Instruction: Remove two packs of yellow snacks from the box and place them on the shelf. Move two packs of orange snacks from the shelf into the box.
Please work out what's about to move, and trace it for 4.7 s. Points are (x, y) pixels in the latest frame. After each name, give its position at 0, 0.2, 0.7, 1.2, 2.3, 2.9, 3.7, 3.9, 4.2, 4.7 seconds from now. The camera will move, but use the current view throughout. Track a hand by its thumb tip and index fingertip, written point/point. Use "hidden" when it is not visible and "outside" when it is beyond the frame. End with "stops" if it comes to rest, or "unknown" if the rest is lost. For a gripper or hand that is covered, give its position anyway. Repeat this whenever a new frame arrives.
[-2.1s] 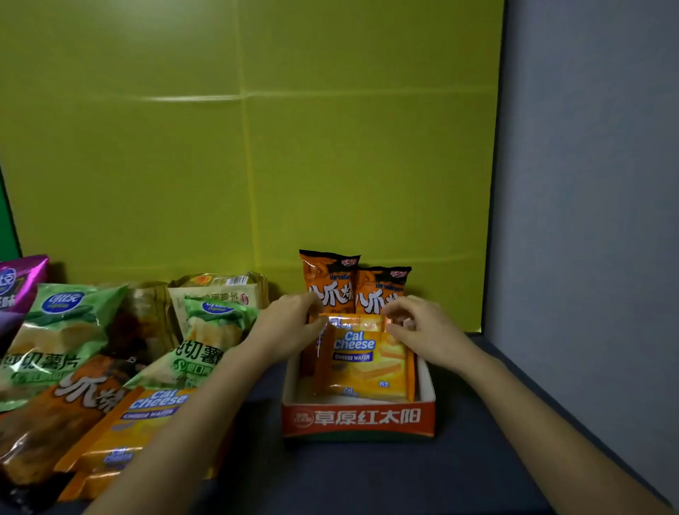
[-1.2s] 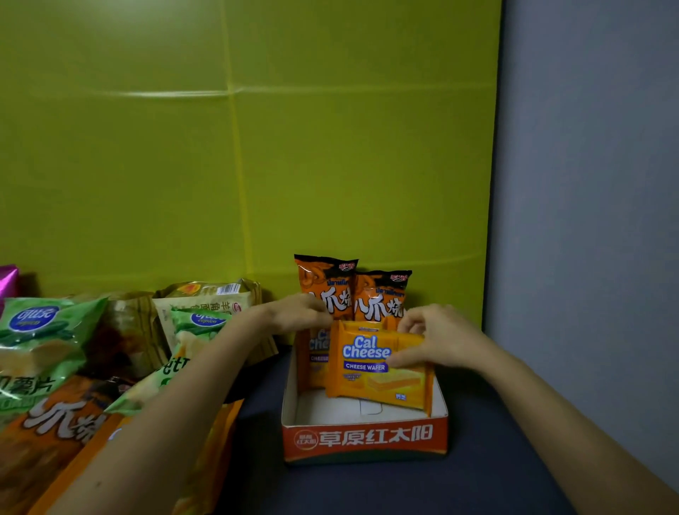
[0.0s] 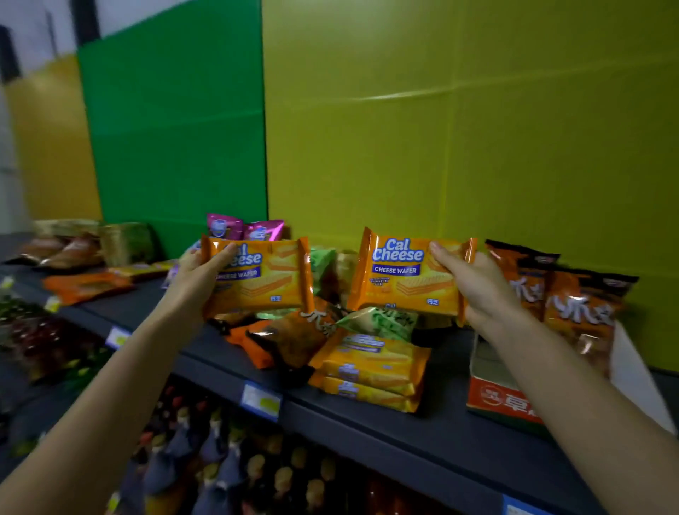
yellow Cal Cheese wafer pack: (410, 274) (326, 277) (178, 275) (150, 256) (185, 242) (191, 257) (123, 248) stops
yellow Cal Cheese wafer pack: (257, 276) (151, 289) outside outside (113, 253) (121, 262) stops
orange and black snack bag: (37, 251) (37, 251) (37, 251) (37, 251) (37, 251) (37, 251) (37, 251) (42, 251) (48, 253) (51, 252)
left hand: (237, 241)/(242, 249) (135, 253)/(142, 265) outside outside (123, 247)/(121, 251) (130, 253)/(122, 256) (39, 227)/(40, 231) (23, 233)/(15, 235) (25, 243)/(24, 253) (23, 250)/(31, 245)
right hand: (425, 244)/(423, 245) (334, 245)/(338, 250) (179, 248)/(193, 251) (141, 231)/(178, 241) (177, 231)/(188, 234) (181, 243)/(198, 252) (86, 220)/(77, 217) (58, 229)/(69, 228) (38, 244)/(81, 243) (36, 252)/(74, 258)

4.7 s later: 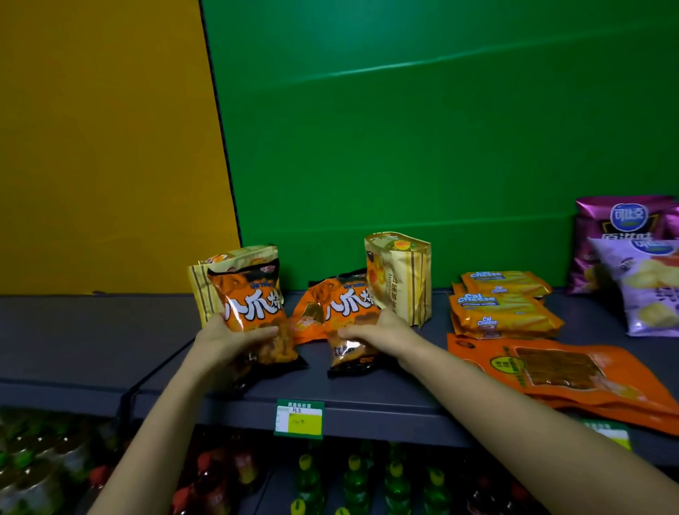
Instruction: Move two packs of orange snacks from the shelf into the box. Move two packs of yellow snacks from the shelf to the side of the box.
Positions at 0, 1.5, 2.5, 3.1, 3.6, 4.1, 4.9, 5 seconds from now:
orange and black snack bag: (256, 322) outside outside outside outside outside outside outside
orange and black snack bag: (351, 324) hidden outside outside outside outside outside outside

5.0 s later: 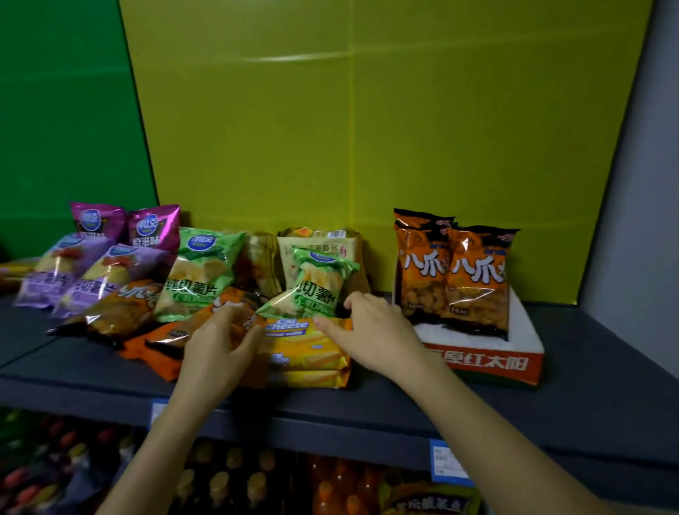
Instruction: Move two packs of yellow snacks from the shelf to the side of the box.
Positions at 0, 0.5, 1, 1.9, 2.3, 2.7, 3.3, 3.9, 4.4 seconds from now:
yellow Cal Cheese wafer pack: (297, 340) (317, 342) (334, 347) (156, 321) outside outside outside (6, 232) (23, 246)
yellow Cal Cheese wafer pack: (297, 377) (297, 377) (269, 359) outside outside outside outside outside outside
left hand: (262, 322)/(251, 315) (254, 336)/(256, 336) (270, 358)/(269, 343) outside outside outside outside outside outside
right hand: (313, 313)/(345, 302) (308, 331)/(353, 332) (327, 342)/(356, 335) (124, 314)/(175, 297) outside/(4, 302) outside outside outside/(24, 229) (17, 243)/(49, 241)

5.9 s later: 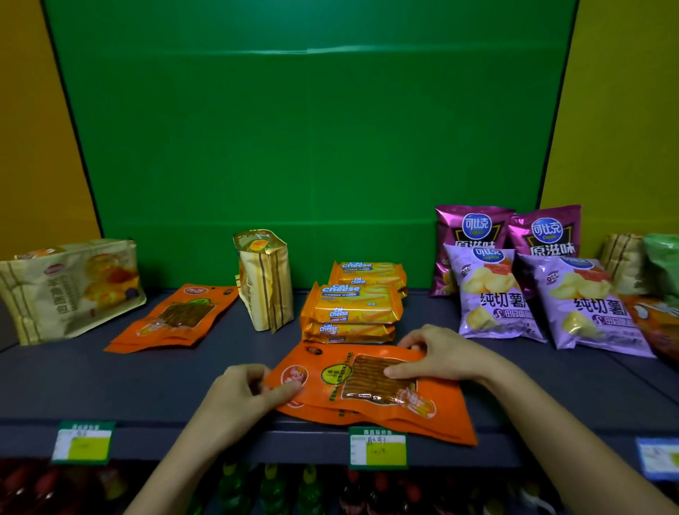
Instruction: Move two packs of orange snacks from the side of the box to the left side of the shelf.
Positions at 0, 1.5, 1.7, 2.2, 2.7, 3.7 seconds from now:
flat orange spicy strip packet: (371, 384) (148, 310) (147, 289) (151, 302) (153, 312) (136, 310)
flat orange spicy strip packet: (345, 412) (140, 315) (163, 312) (146, 325) (163, 340) (144, 339)
left hand: (310, 379)/(283, 398) (113, 256)/(115, 266) (152, 256)/(142, 268) (158, 274)/(157, 289) (154, 294)/(168, 301) (151, 307)/(155, 290)
right hand: (383, 371)/(394, 353) (225, 318)/(255, 298) (236, 275)/(227, 271) (211, 288)/(211, 290) (206, 301)/(219, 306) (181, 309)/(198, 302)

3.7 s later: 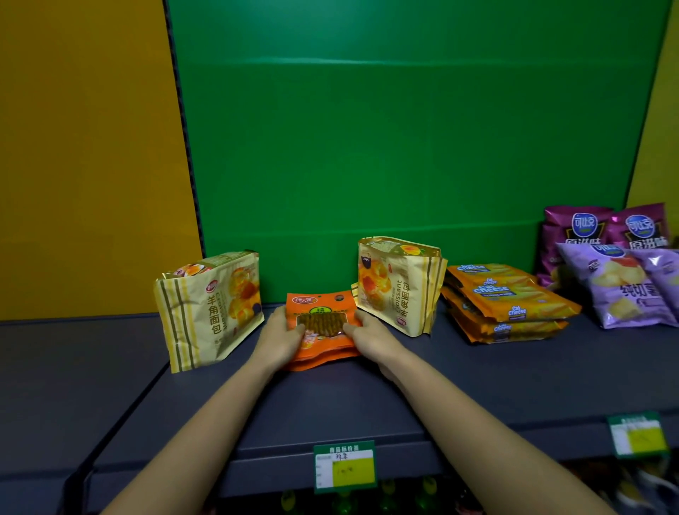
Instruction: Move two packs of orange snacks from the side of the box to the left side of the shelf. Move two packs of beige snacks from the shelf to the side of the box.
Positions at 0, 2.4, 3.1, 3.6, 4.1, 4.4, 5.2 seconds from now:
flat orange spicy strip packet: (321, 322) (464, 327) hidden hidden hidden hidden hidden
flat orange spicy strip packet: (321, 353) (468, 355) hidden hidden hidden hidden hidden
beige croissant bag: (210, 308) (555, 209) outside outside outside outside outside
beige croissant bag: (399, 285) outside outside outside outside outside outside
left hand: (303, 320)/(292, 303) (570, 217)/(543, 198) outside outside outside outside outside
right hand: (346, 320)/(347, 312) outside outside outside outside outside outside

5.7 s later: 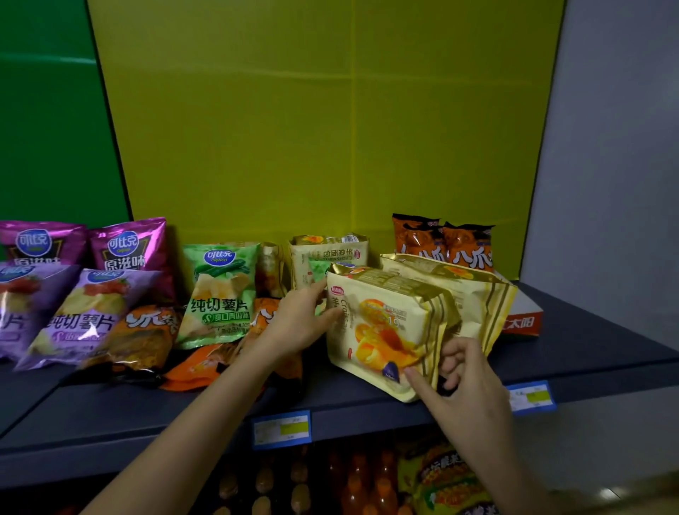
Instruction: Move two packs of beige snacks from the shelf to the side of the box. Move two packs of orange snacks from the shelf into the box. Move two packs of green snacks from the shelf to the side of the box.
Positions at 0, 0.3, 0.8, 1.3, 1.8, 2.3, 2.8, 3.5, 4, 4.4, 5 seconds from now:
orange and black snack bag: (133, 343) (133, 343) (133, 343) (143, 337) (107, 296) (266, 169) (537, 144) (457, 268) (449, 274) (447, 269) (535, 252)
orange and black snack bag: (271, 345) (271, 345) (271, 345) (268, 323) (238, 297) (426, 175) (628, 180) (559, 227) (510, 268) (506, 267) (560, 271)
left hand: (340, 304)/(341, 282) (240, 306)/(241, 299) (217, 360)/(211, 358) (170, 337)/(124, 324) (136, 315)/(70, 292) (304, 196)/(243, 165) (557, 163)/(509, 144) (471, 275)/(441, 263) (460, 276)/(431, 263) (461, 284)/(435, 265) (569, 286)/(555, 278)
right hand: (401, 370)/(440, 353) (389, 367)/(405, 372) (245, 325)/(302, 313) (248, 329)/(306, 291) (221, 310)/(288, 247) (394, 204)/(442, 161) (588, 195)/(613, 171) (538, 238)/(538, 225) (496, 277)/(506, 257) (490, 278)/(505, 262) (534, 264)/(537, 258)

